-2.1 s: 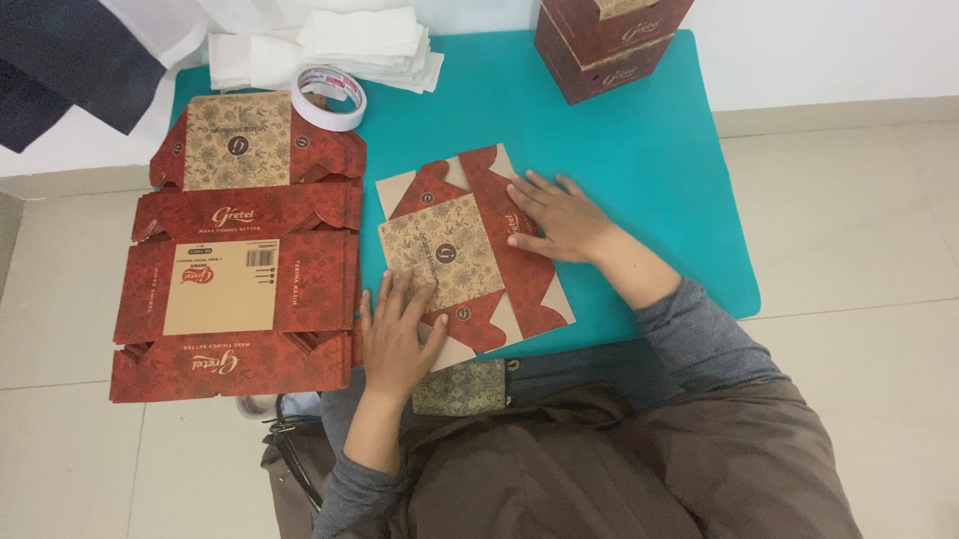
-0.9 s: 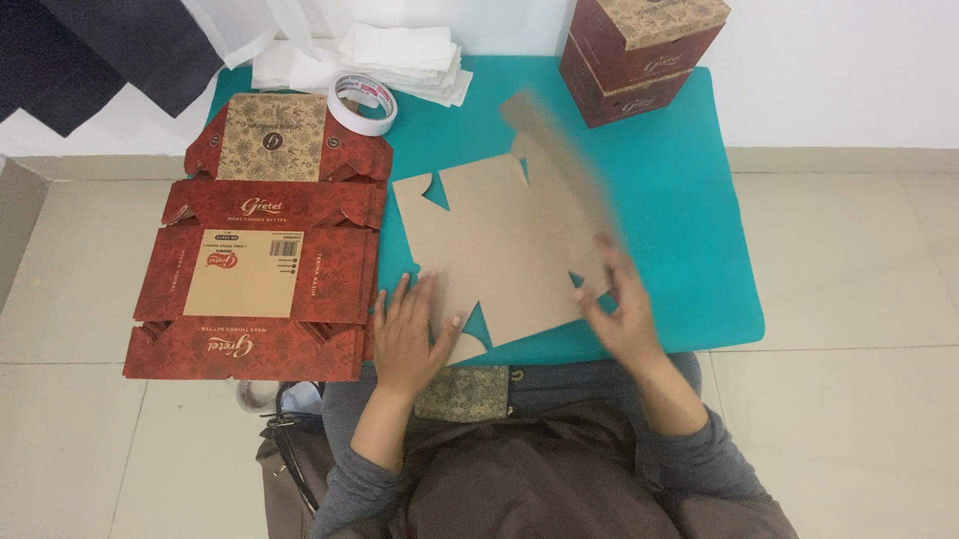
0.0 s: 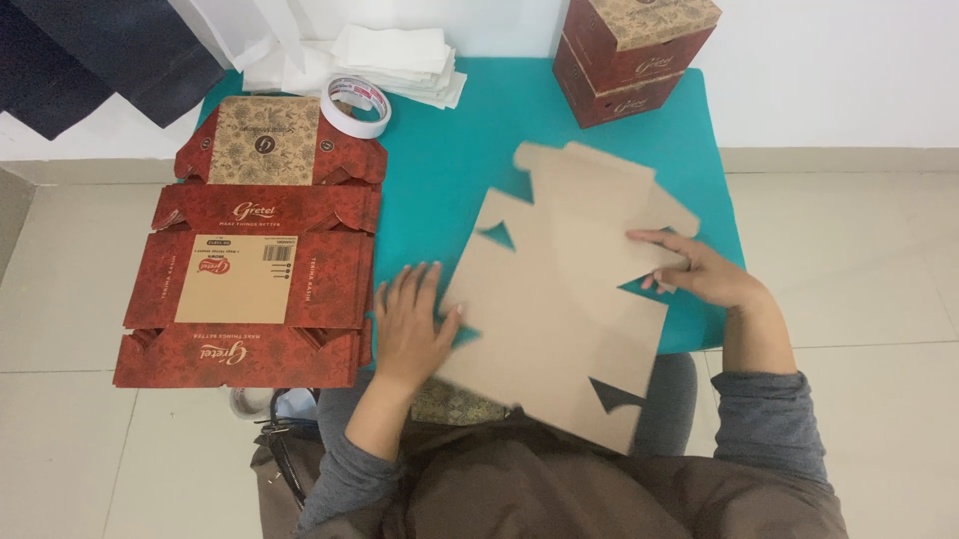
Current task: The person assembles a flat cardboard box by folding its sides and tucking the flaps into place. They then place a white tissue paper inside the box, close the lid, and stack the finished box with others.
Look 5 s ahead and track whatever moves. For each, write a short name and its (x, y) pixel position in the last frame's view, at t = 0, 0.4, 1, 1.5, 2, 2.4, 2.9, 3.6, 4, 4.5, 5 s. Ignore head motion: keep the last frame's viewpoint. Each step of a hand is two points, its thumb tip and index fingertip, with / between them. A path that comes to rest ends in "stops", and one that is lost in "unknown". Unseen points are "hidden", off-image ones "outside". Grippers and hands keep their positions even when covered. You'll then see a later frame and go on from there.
red and tan cardboard box: (562, 292) (526, 269) (514, 262) (521, 267) (516, 261) (516, 250) (518, 232) (511, 231) (523, 232) stops
left hand: (460, 310)/(443, 269) (442, 304)/(399, 255) (503, 354)/(489, 287) (490, 340)/(465, 278) (485, 387)/(454, 299) (460, 385)/(437, 299) (448, 319)/(435, 270) (585, 280)/(565, 230) (563, 289)/(545, 229) (572, 299)/(553, 237) (572, 302)/(569, 281)
right hand: (660, 275)/(634, 238) (600, 230)/(630, 178) (547, 351)/(551, 298) (586, 332)/(602, 288) (573, 374)/(587, 302) (598, 363)/(591, 330) (595, 305)/(596, 274) (576, 318)/(576, 284) (577, 322)/(573, 289) (581, 321)/(572, 288) (586, 318)/(575, 282)

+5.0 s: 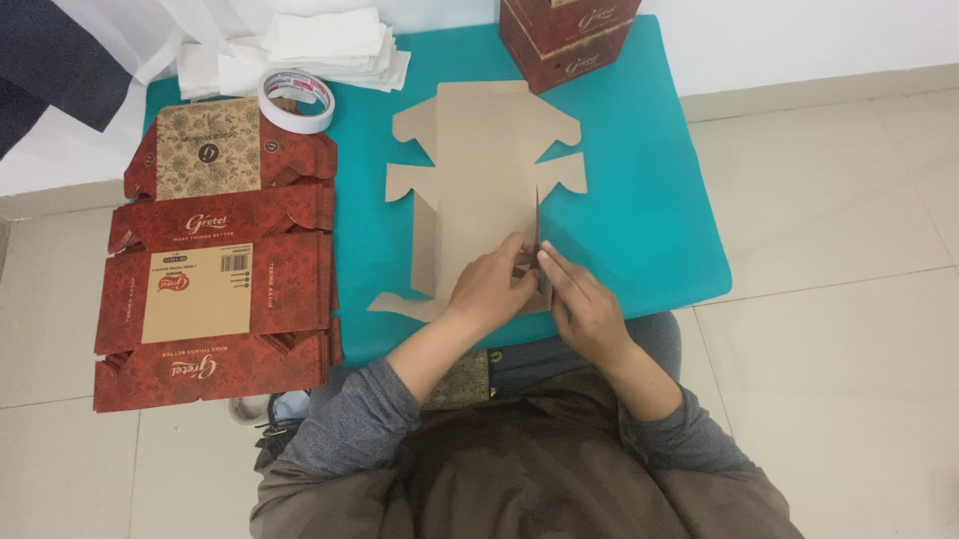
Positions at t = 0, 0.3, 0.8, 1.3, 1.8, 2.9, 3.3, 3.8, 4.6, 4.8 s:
red and tan cardboard box: (479, 204) (482, 203) (482, 203) (483, 200) (484, 197) (479, 207) (487, 215) (480, 224) stops
left hand: (536, 274)/(534, 253) (537, 277)/(536, 270) (539, 277)/(537, 272) (540, 276)/(537, 281) (543, 289)/(543, 288) (453, 285)/(450, 244) (482, 273)/(471, 223) (484, 274)/(485, 246) (479, 276)/(483, 245) (475, 277)/(477, 240)
right hand: (555, 288)/(537, 253) (555, 289)/(545, 249) (552, 288)/(542, 246) (553, 275)/(537, 234) (560, 275)/(538, 234) (608, 245)/(588, 239) (480, 340)/(481, 318) (519, 306)/(528, 305) (524, 304)/(515, 282) (511, 304)/(504, 286)

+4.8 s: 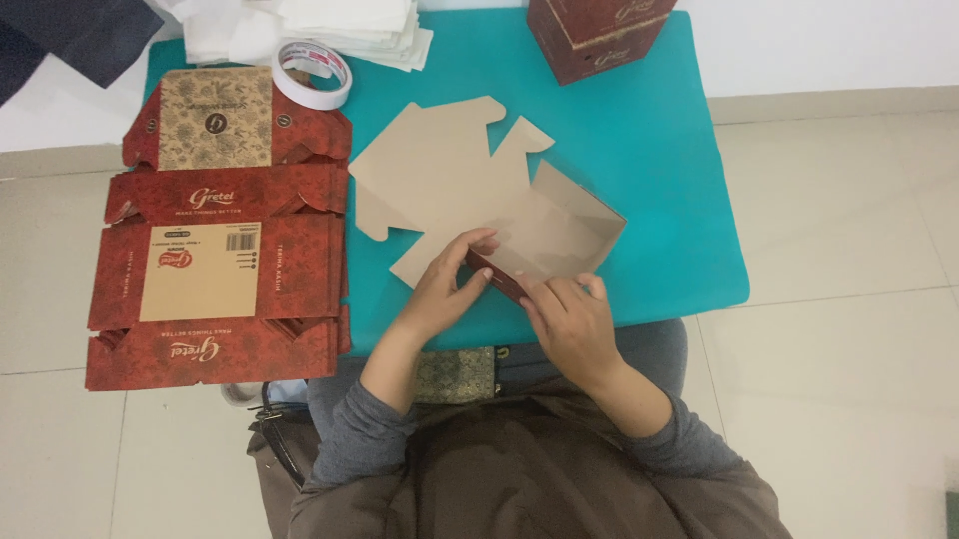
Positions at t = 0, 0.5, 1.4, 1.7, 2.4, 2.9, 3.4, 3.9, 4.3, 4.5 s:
red and tan cardboard box: (494, 213) (495, 211) (455, 187) (460, 186) (528, 218) (520, 217) (515, 216) (518, 218) (501, 231) (498, 229)
left hand: (491, 271)/(495, 233) (514, 323)/(499, 269) (426, 275)/(405, 250) (448, 281)/(443, 277) (463, 280)/(457, 282) (472, 284)/(462, 287) (469, 285)/(461, 286) (475, 290)/(466, 288) (417, 281)/(417, 254) (414, 276)/(415, 250)
right hand: (525, 300)/(520, 281) (590, 269)/(569, 243) (508, 303)/(487, 269) (547, 233)/(537, 229) (530, 277)/(528, 270) (498, 276)/(490, 275) (489, 284)/(482, 283) (492, 296)/(480, 282) (545, 268)/(553, 260) (566, 225)/(547, 214)

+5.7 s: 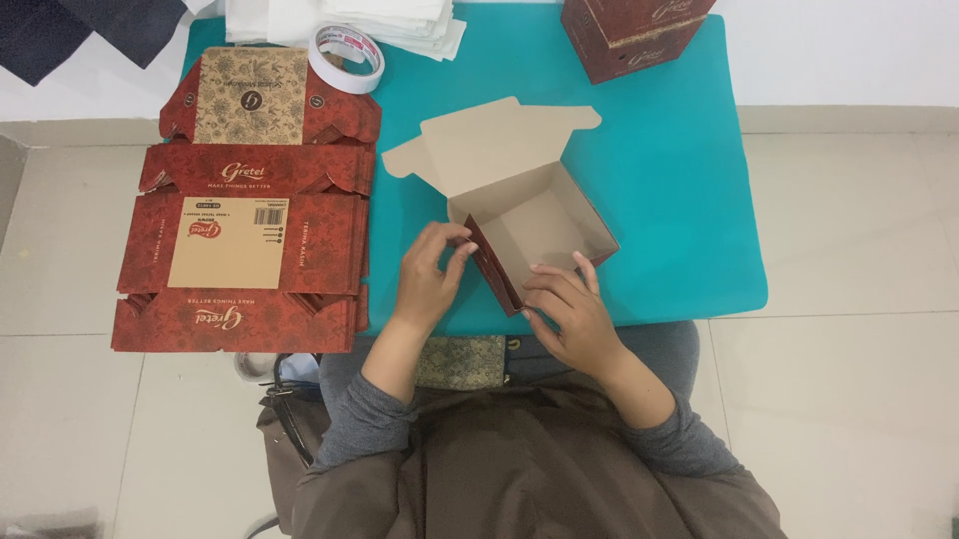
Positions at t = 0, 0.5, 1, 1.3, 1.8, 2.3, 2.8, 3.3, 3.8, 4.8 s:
left hand: (472, 247)/(471, 237) (473, 236)/(484, 237) (478, 236)/(488, 241) (483, 243)/(490, 249) (483, 245)/(492, 251) (485, 240)/(491, 248) (487, 253)/(493, 262) (470, 266)/(507, 257) (462, 258)/(479, 245) (434, 257)/(443, 219)
right hand: (522, 309)/(525, 307) (504, 314)/(503, 281) (510, 307)/(500, 290) (509, 306)/(497, 286) (512, 304)/(496, 290) (514, 305)/(495, 292) (511, 304)/(495, 290) (514, 304)/(499, 282) (516, 315)/(520, 280) (655, 203)/(679, 174)

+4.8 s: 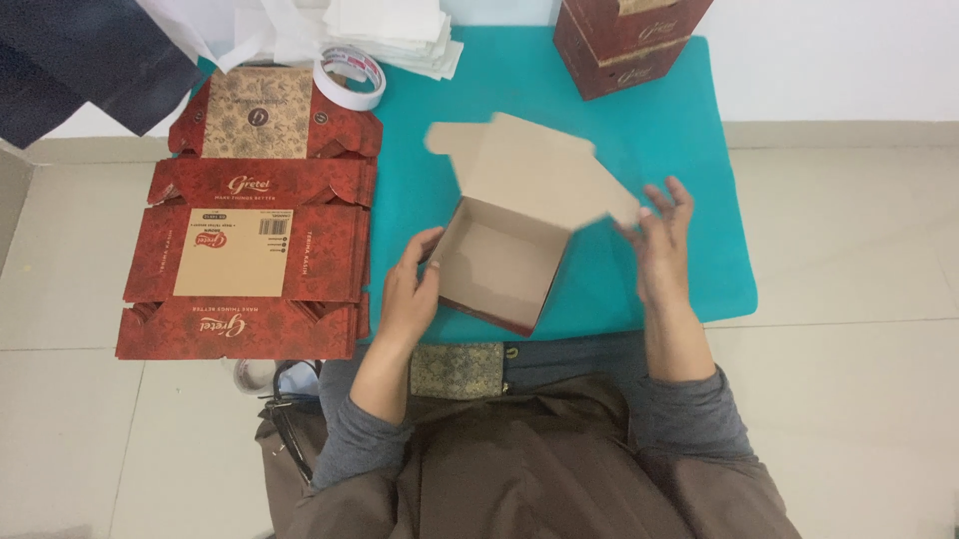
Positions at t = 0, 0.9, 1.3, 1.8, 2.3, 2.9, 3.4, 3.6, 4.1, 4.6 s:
red and tan cardboard box: (517, 232) (514, 210) (515, 203) (528, 212) (528, 210) (529, 208) (527, 200) (525, 197) (514, 211) (532, 208)
left hand: (433, 263)/(441, 227) (552, 288)/(549, 250) (500, 276)/(516, 260) (527, 281)/(541, 275) (512, 247)/(539, 250) (487, 285)/(491, 277) (493, 278)/(493, 295) (481, 268)/(486, 260) (503, 281)/(483, 254) (491, 280)/(482, 250)
right hand: (645, 211)/(667, 182) (565, 266)/(580, 225) (551, 234)/(554, 231) (545, 252)/(537, 282) (598, 276)/(583, 305) (510, 307)/(517, 314) (542, 271)/(537, 296) (573, 269)/(564, 299) (522, 318)/(513, 308) (525, 267)/(527, 281)

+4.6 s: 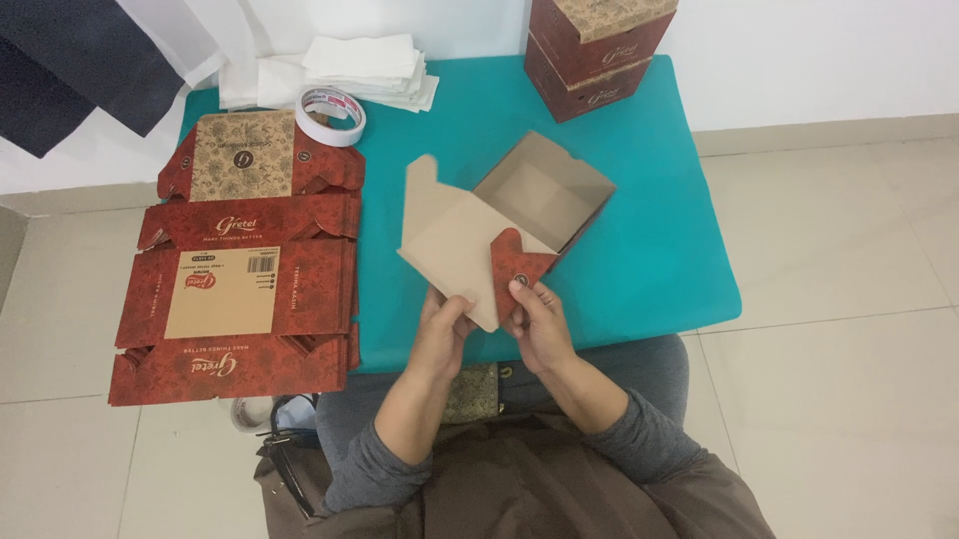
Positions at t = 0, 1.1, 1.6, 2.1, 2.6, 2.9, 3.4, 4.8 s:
red and tan cardboard box: (506, 228) (489, 208) (492, 205) (514, 225) (512, 226) (513, 231) (512, 213) (512, 213)
white tissue paper sheet: hidden hidden hidden (367, 56) (361, 46) (371, 41) (536, 237) (515, 274)
left hand: (476, 300)/(467, 270) (401, 226)/(343, 196) (373, 130)/(377, 120) (318, 81)/(330, 67) (307, 30)/(307, 32) (345, 35)/(342, 34) (494, 191)/(491, 216) (478, 267)/(491, 265)
right hand: (509, 285)/(511, 298) (575, 277)/(581, 249) (478, 330)/(460, 303) (559, 297)/(553, 280) (555, 304)/(548, 293) (580, 306)/(570, 289) (575, 253)/(557, 208) (549, 247)/(543, 252)

